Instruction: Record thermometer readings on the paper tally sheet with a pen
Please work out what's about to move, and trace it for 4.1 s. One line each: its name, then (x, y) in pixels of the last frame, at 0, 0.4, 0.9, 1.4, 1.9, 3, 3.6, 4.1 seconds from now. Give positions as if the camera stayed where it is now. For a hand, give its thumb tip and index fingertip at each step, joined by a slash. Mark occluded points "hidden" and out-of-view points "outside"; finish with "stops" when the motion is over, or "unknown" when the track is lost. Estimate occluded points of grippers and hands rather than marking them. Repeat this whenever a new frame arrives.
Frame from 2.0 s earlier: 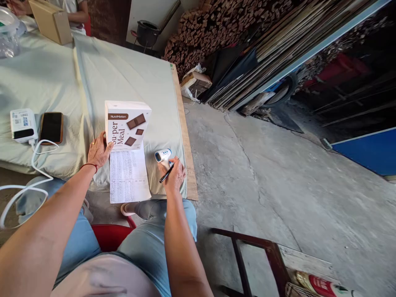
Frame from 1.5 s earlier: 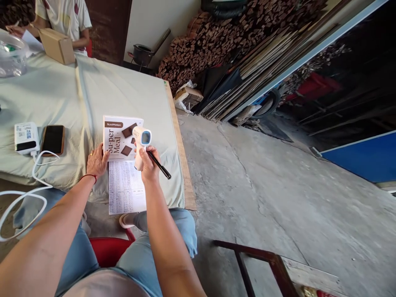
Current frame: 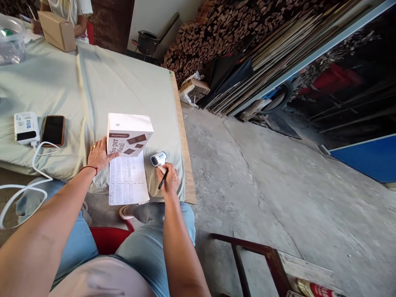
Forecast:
black pen: (163, 178) (158, 177) (152, 177) stops
left hand: (118, 152)/(108, 138) (121, 163)/(109, 138) stops
right hand: (159, 167)/(161, 168) (144, 170)/(142, 170) (137, 172)/(137, 174) stops

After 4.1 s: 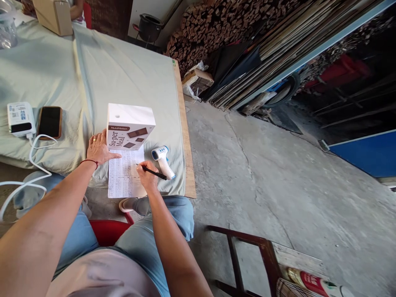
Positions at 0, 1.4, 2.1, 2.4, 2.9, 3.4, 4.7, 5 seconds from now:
white and blue infrared thermometer: (163, 163) (138, 128) (133, 125) (139, 128) (164, 157) (164, 163) stops
black pen: (153, 172) (158, 147) (153, 145) (161, 150) (166, 173) (157, 175) (151, 174) (151, 174)
white Super Meal box: (129, 128) (122, 123) (121, 123) (122, 123) (126, 128) (129, 130) stops
left hand: (121, 156)/(108, 130) (105, 136)/(104, 130) (105, 136)/(104, 131) (106, 137)/(103, 130) (117, 146)/(107, 132) (120, 157)/(108, 132) stops
right hand: (140, 166)/(139, 167) (137, 130)/(144, 134) (132, 129)/(141, 134) (140, 134)/(146, 137) (161, 162)/(165, 162) (141, 168)/(139, 167) (137, 167)/(136, 169) (137, 168)/(136, 169)

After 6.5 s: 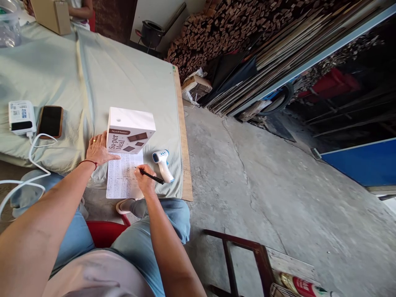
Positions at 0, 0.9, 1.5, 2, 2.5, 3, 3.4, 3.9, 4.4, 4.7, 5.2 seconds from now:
white and blue infrared thermometer: (163, 165) (149, 145) (137, 127) (137, 127) (148, 146) (161, 159) (162, 166) stops
black pen: (151, 176) (152, 164) (154, 153) (153, 152) (164, 178) (162, 183) (153, 177) stops
white Super Meal box: (130, 131) (123, 126) (121, 124) (122, 124) (123, 127) (128, 132) stops
left hand: (119, 157)/(108, 132) (109, 137)/(104, 130) (107, 138)/(101, 129) (107, 139)/(101, 129) (114, 144)/(104, 130) (119, 154)/(108, 133) stops

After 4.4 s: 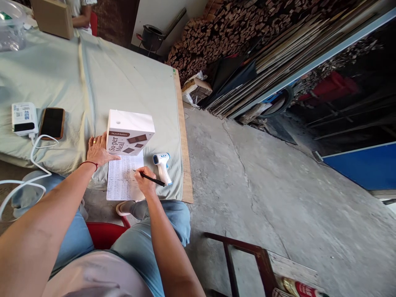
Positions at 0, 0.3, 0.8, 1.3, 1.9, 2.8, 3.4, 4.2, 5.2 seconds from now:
white and blue infrared thermometer: (162, 167) (162, 167) (162, 167) (162, 167) (160, 162) (135, 128) (134, 128) (164, 168) (164, 168)
black pen: (151, 178) (152, 178) (152, 179) (152, 179) (162, 177) (150, 151) (153, 154) (168, 186) (153, 177)
white Super Meal box: (129, 134) (129, 134) (129, 134) (129, 134) (126, 127) (122, 126) (122, 127) (130, 132) (130, 132)
left hand: (119, 158)/(109, 136) (119, 158)/(109, 135) (119, 157)/(110, 134) (119, 158)/(109, 135) (111, 144)/(105, 131) (106, 140)/(103, 131) (108, 141)/(104, 132) (120, 158)/(110, 134) (121, 160)/(110, 135)
right hand: (138, 172)/(137, 174) (138, 172)/(137, 174) (139, 172)/(138, 174) (139, 171)/(139, 173) (158, 167)/(164, 169) (134, 132)/(141, 138) (135, 137)/(141, 141) (154, 170)/(148, 167) (138, 173)/(137, 174)

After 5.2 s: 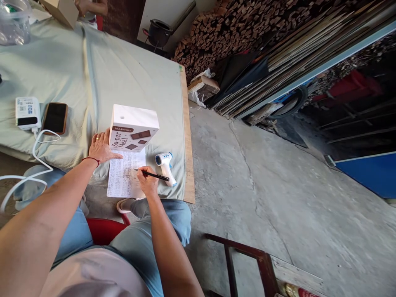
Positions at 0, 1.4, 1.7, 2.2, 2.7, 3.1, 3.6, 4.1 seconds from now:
white and blue infrared thermometer: (165, 167) (165, 167) (165, 167) (165, 167) (165, 167) (165, 167) (166, 163) (161, 154)
black pen: (154, 175) (154, 175) (154, 175) (154, 175) (155, 175) (156, 176) (167, 186) (176, 173)
white Super Meal box: (133, 130) (133, 130) (133, 130) (133, 130) (133, 130) (133, 130) (133, 128) (128, 122)
left hand: (123, 156)/(112, 132) (123, 156)/(112, 131) (123, 156)/(112, 131) (123, 156)/(112, 132) (122, 156)/(112, 131) (122, 156)/(112, 130) (115, 148)/(112, 130) (112, 137)/(108, 127)
right hand: (139, 171)/(138, 171) (140, 170)/(140, 171) (140, 170)/(139, 171) (140, 170)/(139, 171) (141, 170)/(139, 172) (143, 170)/(141, 172) (161, 168)/(158, 167) (160, 157)/(164, 160)

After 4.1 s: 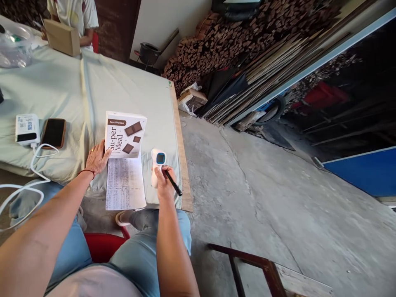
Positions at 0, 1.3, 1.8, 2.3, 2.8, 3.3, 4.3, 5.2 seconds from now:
white and blue infrared thermometer: (157, 164) (131, 141) (158, 171) (159, 177) stops
black pen: (173, 182) (152, 159) (163, 187) (156, 190) (151, 190) stops
left hand: (110, 150)/(106, 140) (112, 152)/(103, 140) (117, 157)/(108, 143) (121, 167)/(110, 142) stops
right hand: (156, 168)/(161, 170) (134, 145)/(137, 149) (155, 176)/(161, 177) (143, 181)/(140, 178) (139, 184)/(137, 185) stops

